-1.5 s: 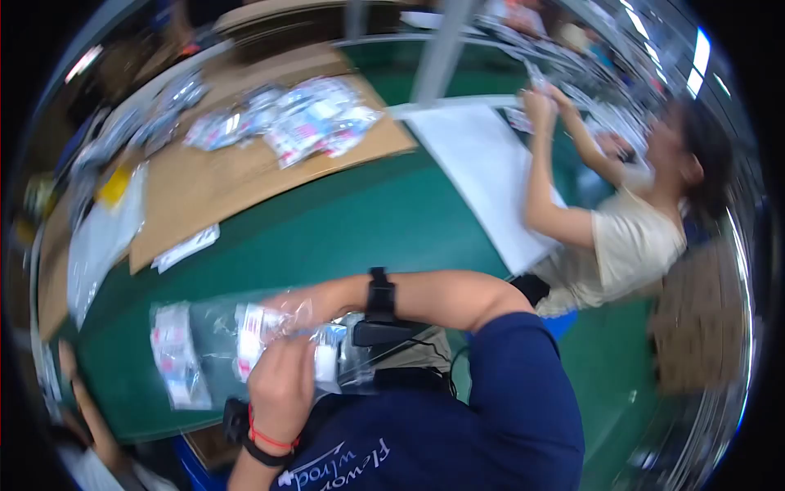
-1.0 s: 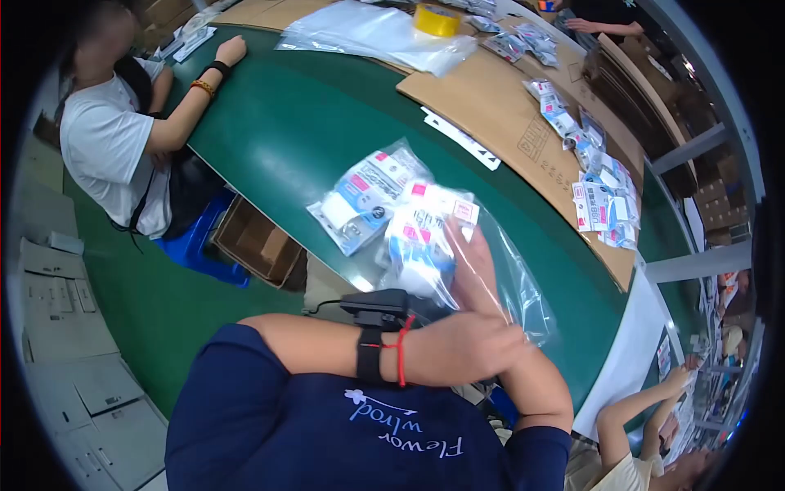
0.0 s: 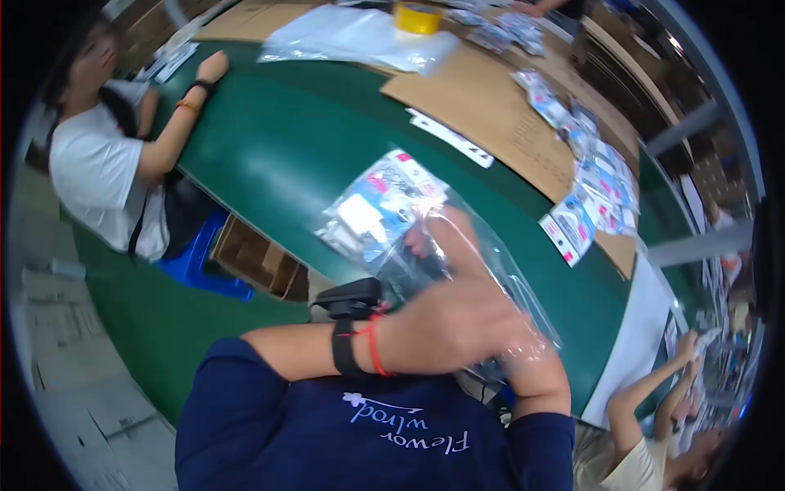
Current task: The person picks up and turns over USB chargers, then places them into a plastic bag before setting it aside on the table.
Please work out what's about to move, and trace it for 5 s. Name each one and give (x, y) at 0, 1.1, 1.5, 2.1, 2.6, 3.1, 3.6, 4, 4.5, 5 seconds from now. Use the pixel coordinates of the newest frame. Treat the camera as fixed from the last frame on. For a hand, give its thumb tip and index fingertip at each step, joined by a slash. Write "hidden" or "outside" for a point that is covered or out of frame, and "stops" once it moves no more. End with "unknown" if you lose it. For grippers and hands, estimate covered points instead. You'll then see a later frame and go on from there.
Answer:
clear plastic bag: (435, 258) (398, 250) (392, 250) (357, 224) (385, 238) (399, 243) (400, 228) stops
bunch of packaged USB chargers: (386, 206) (391, 206) (383, 179) (360, 178) (337, 178) stops
bunch of packaged USB chargers: (570, 227) (570, 227) (570, 227) (570, 227) (570, 227) (586, 205) (507, 208) (431, 183) (532, 204) (513, 230)
left hand: (505, 345)/(520, 320) (373, 193)/(389, 161) (394, 203)/(406, 172) (340, 172)/(345, 138) (416, 288)/(437, 248) (453, 296)/(480, 262) (474, 273)/(480, 219) (409, 191)/(416, 180) (432, 221)/(439, 211) (488, 268)/(493, 233)
right hand: (413, 215)/(405, 217) (384, 193)/(368, 209) (373, 198)/(363, 199) (395, 255)/(416, 202) (513, 294)/(520, 255) (583, 223)/(593, 208) (502, 273)/(522, 233) (489, 243)/(497, 203) (557, 246)/(555, 217) (504, 264)/(516, 236)

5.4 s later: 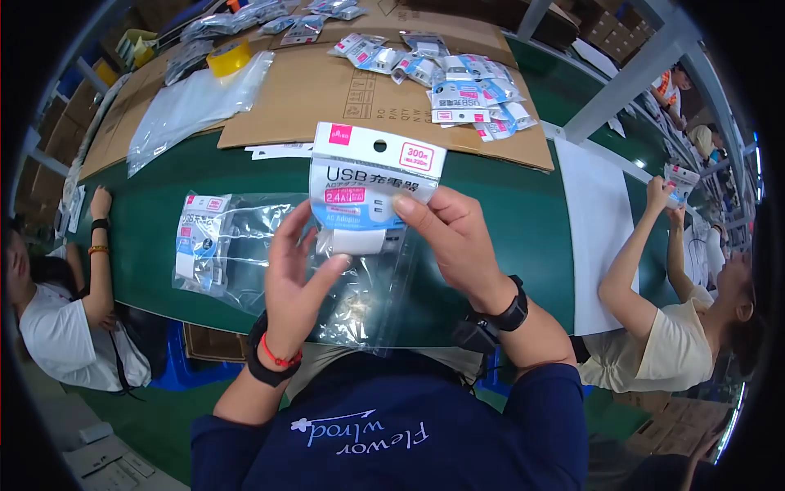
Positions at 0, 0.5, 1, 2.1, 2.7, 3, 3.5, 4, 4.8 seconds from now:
clear plastic bag: (264, 258) (264, 258) (264, 258) (264, 258) (264, 258) (264, 258) (264, 258) (264, 258) (284, 254)
bunch of packaged USB chargers: (370, 196) (311, 275) (318, 274) (303, 258) (285, 253) (276, 237) (347, 241) (337, 241) (448, 270)
left hand: (332, 246)/(307, 203) (283, 270)/(301, 231) (295, 272)/(292, 232) (290, 245)/(315, 239) (258, 234)/(287, 223) (250, 271)/(231, 209) (264, 219)/(312, 184) (311, 228)/(307, 190) (370, 287)/(358, 286)
right hand: (399, 215)/(378, 192) (361, 321)/(317, 323) (385, 166)/(386, 133) (361, 176)/(348, 162) (378, 168)/(372, 119) (323, 311)/(308, 280) (391, 299)/(364, 269) (367, 308)/(373, 235) (454, 268)/(447, 246)

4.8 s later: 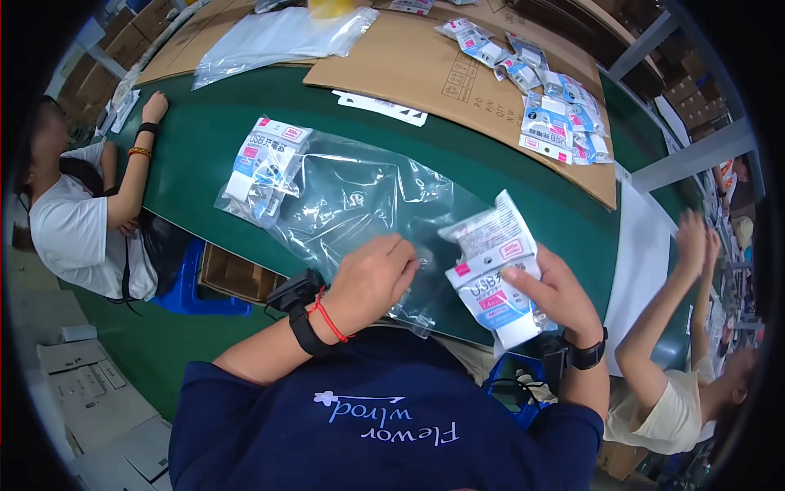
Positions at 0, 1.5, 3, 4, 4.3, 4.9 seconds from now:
clear plastic bag: (337, 209) (340, 207) (344, 215) (339, 213) (347, 196) (347, 204)
bunch of packaged USB chargers: (497, 273) (432, 283) (362, 223) (320, 182) (314, 169) (304, 178)
bunch of packaged USB chargers: hidden hidden hidden (549, 126) (549, 126) (379, 168)
left hand: (417, 266)/(406, 262) (423, 279)/(423, 273) (449, 324)/(462, 338) (359, 219)/(358, 178) (353, 201)/(356, 164) (371, 162)/(390, 147)
right hand: (507, 272)/(503, 248) (434, 285)/(428, 263) (398, 230)/(401, 224) (383, 225)/(378, 183) (512, 197)/(495, 171) (435, 187)/(444, 127)

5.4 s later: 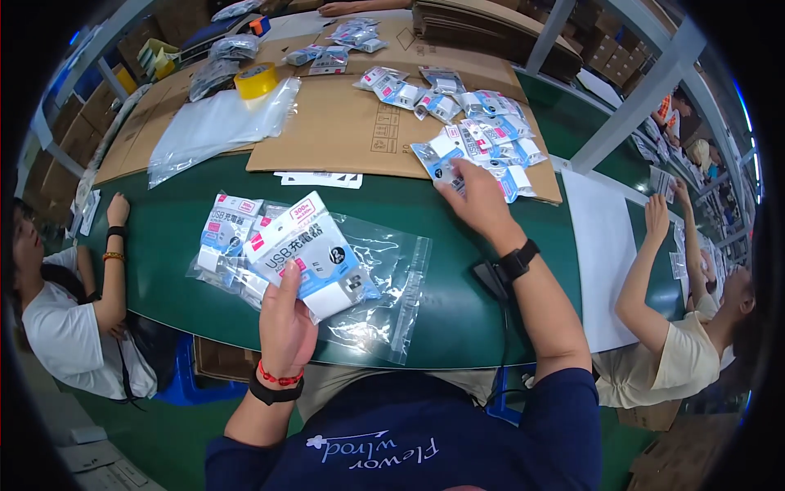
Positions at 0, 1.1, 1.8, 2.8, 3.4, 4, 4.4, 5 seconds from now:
clear plastic bag: (325, 276) (325, 276) (325, 276) (296, 262) (289, 265) (304, 269) (308, 266) (315, 269)
bunch of packaged USB chargers: (309, 258) (356, 258) (411, 231) (436, 284) (343, 269) (343, 261) (330, 267) (313, 264)
left hand: (291, 265)/(303, 242) (326, 254)/(325, 227) (354, 292)/(338, 277) (373, 304)/(367, 301) (388, 323)/(389, 311) (406, 342)/(410, 327) (412, 341)/(416, 323) (415, 342)/(419, 327)
right hand: (433, 193)/(451, 158) (376, 270)/(371, 212) (437, 230)/(440, 209) (420, 266)/(409, 259) (339, 260)/(331, 239) (347, 256)/(347, 257) (356, 268)/(359, 278) (341, 255)/(339, 261)

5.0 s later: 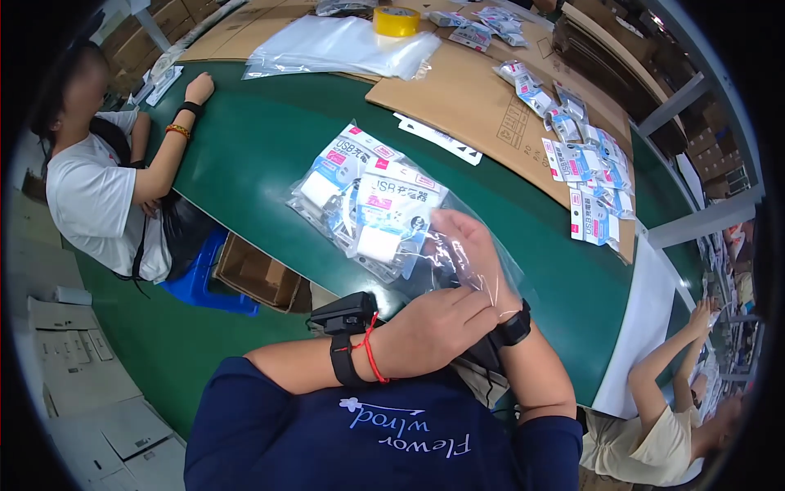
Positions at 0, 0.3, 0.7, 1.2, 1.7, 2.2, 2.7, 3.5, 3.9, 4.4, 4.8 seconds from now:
clear plastic bag: (399, 221) (396, 220) (391, 220) (391, 215) (364, 198) (187, 90) stops
bunch of packaged USB chargers: (337, 172) (337, 172) (337, 172) (337, 172) (290, 157) (221, 113) hidden hidden hidden hidden hidden
bunch of packaged USB chargers: (395, 215) (397, 220) (389, 216) (384, 197) (353, 174) (255, 112) (255, 112) hidden hidden hidden hidden
clear plastic bag: hidden hidden hidden hidden hidden (346, 44) (340, 52) (401, 157) (399, 217) (401, 210) (404, 206)
bunch of packaged USB chargers: hidden hidden hidden hidden hidden hidden hidden hidden (603, 188) (603, 188) (557, 165)
left hand: (475, 329)/(487, 316) (470, 324)/(483, 308) (486, 329)/(496, 313) (395, 252)/(389, 222) (368, 210)/(369, 160) (348, 85)/(342, 50) (367, 56)/(360, 59) (446, 170)/(452, 163) (438, 249)/(442, 210) (483, 249)/(486, 221) (488, 242)/(495, 220)
right hand: (433, 218)/(424, 222) (421, 235)/(417, 241) (416, 215)/(413, 222) (445, 205)/(433, 193) (468, 257)/(452, 237) (512, 236)/(501, 225) (501, 239)/(490, 228) (526, 227)/(525, 206) (490, 260)/(493, 225) (582, 202)/(608, 177) (556, 175)/(583, 153)

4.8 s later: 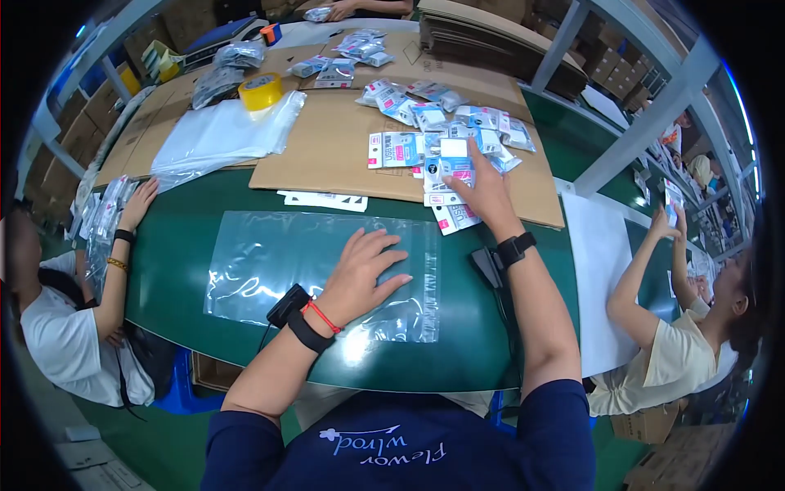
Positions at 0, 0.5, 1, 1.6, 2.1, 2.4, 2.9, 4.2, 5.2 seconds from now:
bunch of packaged USB chargers: (450, 169) (403, 211) (374, 218) (363, 221) (398, 221) (385, 234) (360, 248) (362, 244) (279, 164)
left hand: (403, 280)/(402, 257) (387, 246)/(368, 201) (367, 225)/(365, 219) (342, 213)/(363, 210) (383, 249)/(386, 222) (359, 227)/(372, 207) (342, 231)/(341, 192) (365, 219)/(354, 175) (267, 159)/(248, 143)
right hand: (455, 179)/(475, 143) (434, 198)/(401, 167) (417, 160)/(398, 141) (397, 201)/(389, 156) (427, 222)/(424, 195) (414, 246)/(395, 224) (491, 213)/(474, 176) (455, 220)/(441, 182) (340, 100)/(309, 98)

